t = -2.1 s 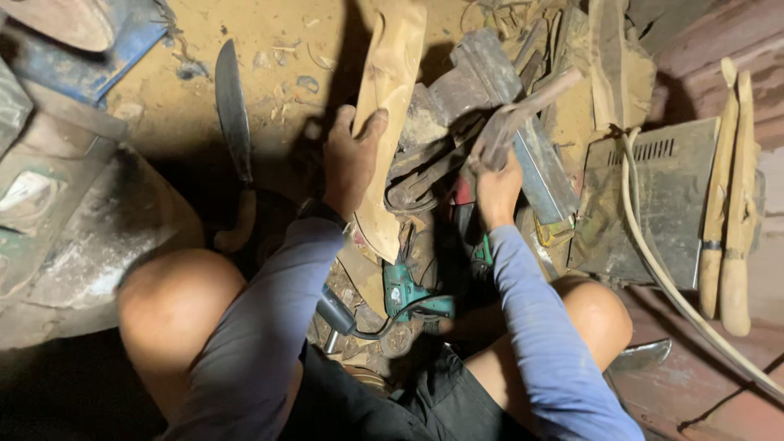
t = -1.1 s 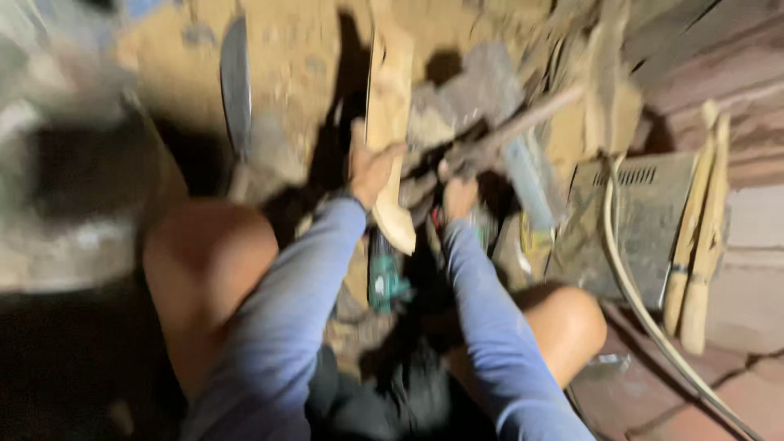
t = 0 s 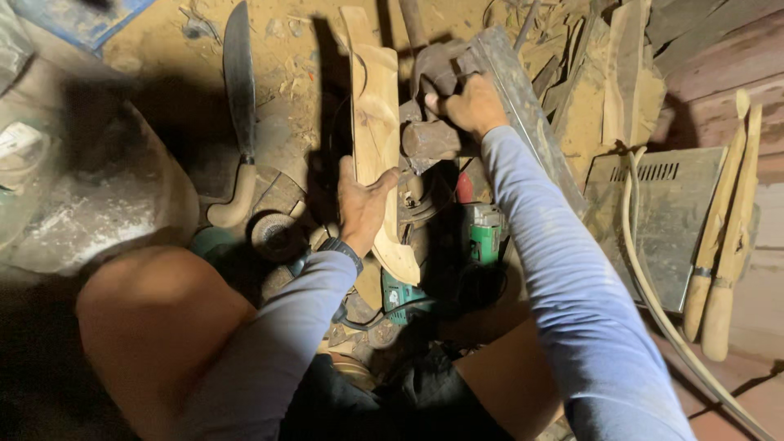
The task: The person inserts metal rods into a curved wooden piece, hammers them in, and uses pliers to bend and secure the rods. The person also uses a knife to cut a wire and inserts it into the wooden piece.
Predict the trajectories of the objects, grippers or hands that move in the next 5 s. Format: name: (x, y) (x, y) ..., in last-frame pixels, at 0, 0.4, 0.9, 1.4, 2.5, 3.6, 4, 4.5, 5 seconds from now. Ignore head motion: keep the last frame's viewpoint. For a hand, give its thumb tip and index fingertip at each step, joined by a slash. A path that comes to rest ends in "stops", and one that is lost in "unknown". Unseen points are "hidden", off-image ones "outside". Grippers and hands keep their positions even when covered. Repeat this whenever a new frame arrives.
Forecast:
curved wooden sheath: (376, 145) (385, 147) (410, 141) (413, 133) (409, 129) (446, 142) (405, 131) (399, 133) (397, 133)
claw hammer: (451, 98) (517, 135) (497, 206) (480, 196) (472, 193) (496, 177) (489, 193) (484, 185) (485, 186)
left hand: (396, 169)/(367, 156) (392, 140)/(383, 139) (412, 142)/(404, 131) (413, 142)/(389, 116) (413, 138)/(394, 119) (436, 128)/(433, 109) (416, 109)/(404, 97) (408, 113)/(400, 112) (402, 107)/(404, 110)
right hand: (430, 97)/(458, 91) (489, 116)/(500, 111) (489, 170)/(484, 179) (468, 171)/(487, 164) (462, 167)/(464, 179) (467, 175)/(468, 157) (476, 166)/(497, 141) (472, 156)/(493, 137) (471, 152)/(488, 136)

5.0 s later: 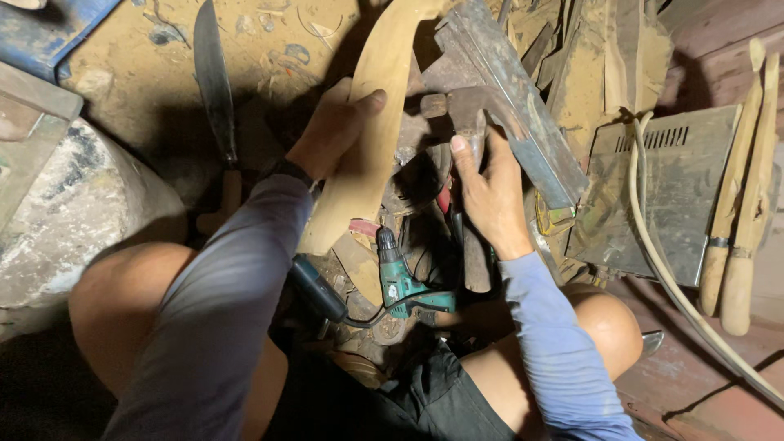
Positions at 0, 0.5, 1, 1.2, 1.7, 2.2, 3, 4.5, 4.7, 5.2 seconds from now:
curved wooden sheath: (374, 123) (381, 126) (379, 126) (380, 127) (388, 128) (400, 138) (357, 163) (363, 165) (357, 165) (448, 123)
claw hammer: (472, 172) (458, 167) (453, 169) (468, 151) (493, 183) (488, 187) (470, 164) (459, 170) (484, 164) (500, 191)
left hand: (375, 95)/(378, 97) (394, 97)/(378, 86) (391, 98)/(374, 85) (389, 100)/(372, 86) (383, 69)/(422, 123) (405, 95)/(430, 112) (383, 118)/(362, 116) (389, 119)/(365, 117) (390, 117)/(366, 112) (403, 124)/(421, 101)
right hand: (453, 138)/(471, 117) (440, 142)/(458, 137) (441, 136)/(459, 134) (445, 142)/(463, 149) (483, 135)/(484, 137) (475, 148)/(481, 141) (451, 141)/(473, 125) (446, 152)/(468, 122) (463, 135)/(483, 132) (518, 130)/(463, 138)

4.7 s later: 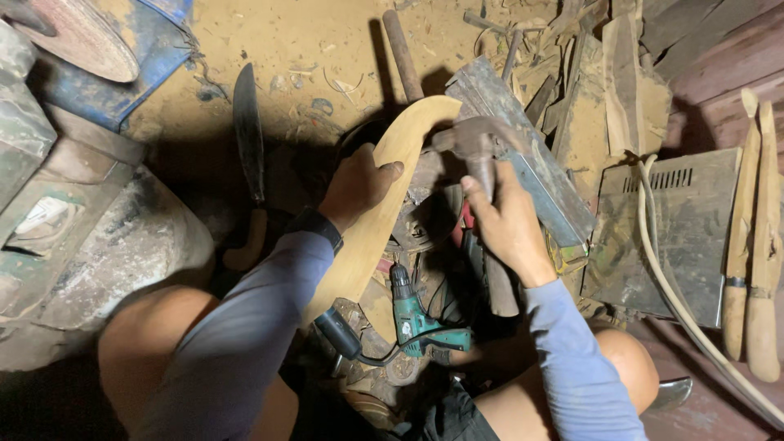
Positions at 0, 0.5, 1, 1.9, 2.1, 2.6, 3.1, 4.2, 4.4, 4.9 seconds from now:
curved wooden sheath: (371, 206) (452, 168) (416, 170) (398, 152) (400, 153) (401, 149) (434, 131) (384, 184) (380, 182) (362, 201)
claw hammer: (486, 202) (503, 226) (462, 184) (473, 212) (464, 214) (459, 220) (505, 213) (461, 217) (477, 215) (476, 207)
left hand: (400, 163)/(378, 160) (412, 170)/(427, 150) (407, 160)/(401, 166) (397, 146)/(380, 127) (397, 146)/(382, 127) (399, 144)/(385, 126) (434, 152)/(414, 127) (399, 159)/(381, 151) (395, 162)/(377, 154) (376, 179)/(356, 176)
right hand: (466, 178)/(484, 175) (515, 172)/(466, 180) (428, 208)/(450, 166) (455, 194)/(474, 179) (445, 198)/(464, 188) (442, 200)/(461, 197) (496, 180)/(493, 186) (450, 194)/(467, 193) (459, 186)/(471, 188) (458, 185)/(477, 180)

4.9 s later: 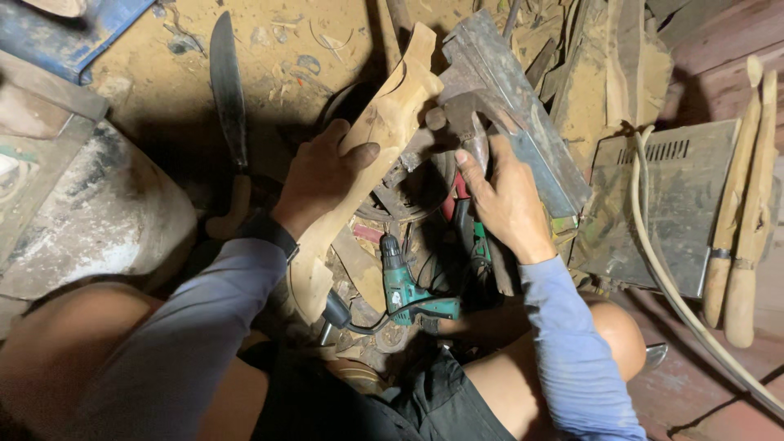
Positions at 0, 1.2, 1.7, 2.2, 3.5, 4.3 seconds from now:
curved wooden sheath: (359, 169) (358, 169) (368, 159) (426, 137) (382, 110) (381, 111)
claw hammer: (480, 178) (473, 162) (502, 178) (502, 194) (464, 177) (468, 182)
left hand: (375, 145)/(353, 141) (375, 147)/(351, 142) (380, 149)/(361, 136) (371, 112)/(391, 93) (391, 104)/(372, 87) (390, 103)/(376, 87)
right hand: (463, 154)/(482, 149) (448, 152)/(473, 149) (489, 141)/(493, 149) (485, 174)/(471, 147) (444, 150)/(461, 148) (447, 153)/(453, 152)

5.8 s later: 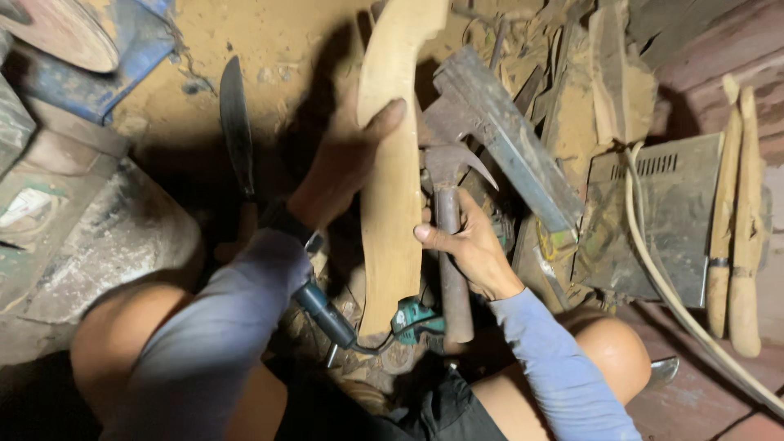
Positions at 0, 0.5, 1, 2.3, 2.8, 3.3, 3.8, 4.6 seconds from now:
curved wooden sheath: (392, 172) (344, 244) (337, 248) (317, 278) (315, 284) (334, 240) (339, 213) (298, 215)
claw hammer: (450, 233) (484, 188) (478, 194) (447, 169) (438, 186) (439, 280) (450, 272) (511, 203)
left hand: (394, 112)/(390, 85) (379, 162)/(375, 152) (365, 160)/(371, 169) (356, 176)/(343, 162) (352, 176)/(342, 163) (350, 151)/(336, 133) (373, 164)/(374, 147) (376, 188)/(396, 158)
right hand: (421, 225)/(430, 194) (477, 177)/(482, 162) (473, 177)/(472, 173) (448, 167)/(467, 153) (441, 177)/(460, 169) (420, 281)/(428, 274) (429, 265)/(421, 234) (501, 194)/(505, 177)

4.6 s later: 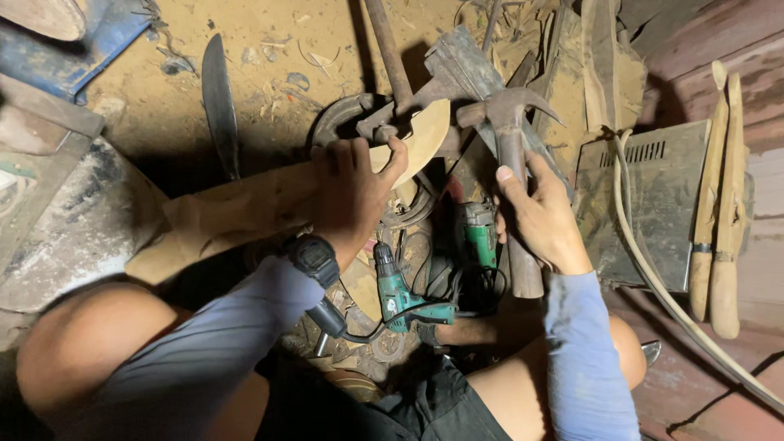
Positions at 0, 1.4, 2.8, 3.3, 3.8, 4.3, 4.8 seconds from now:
curved wooden sheath: (288, 198) (262, 198) (308, 201) (299, 246) (282, 324) (312, 269) (305, 294)
claw hammer: (514, 181) (472, 149) (368, 312) stops
left hand: (370, 170)/(390, 137) (362, 174)/(376, 145) (311, 171)/(288, 137) unknown
right hand: (500, 175)/(503, 157) (455, 153)/(474, 128) (473, 311)/(444, 280) (446, 288)/(452, 271) (435, 294)/(439, 279) (439, 279)/(449, 270) (430, 287)/(447, 277)

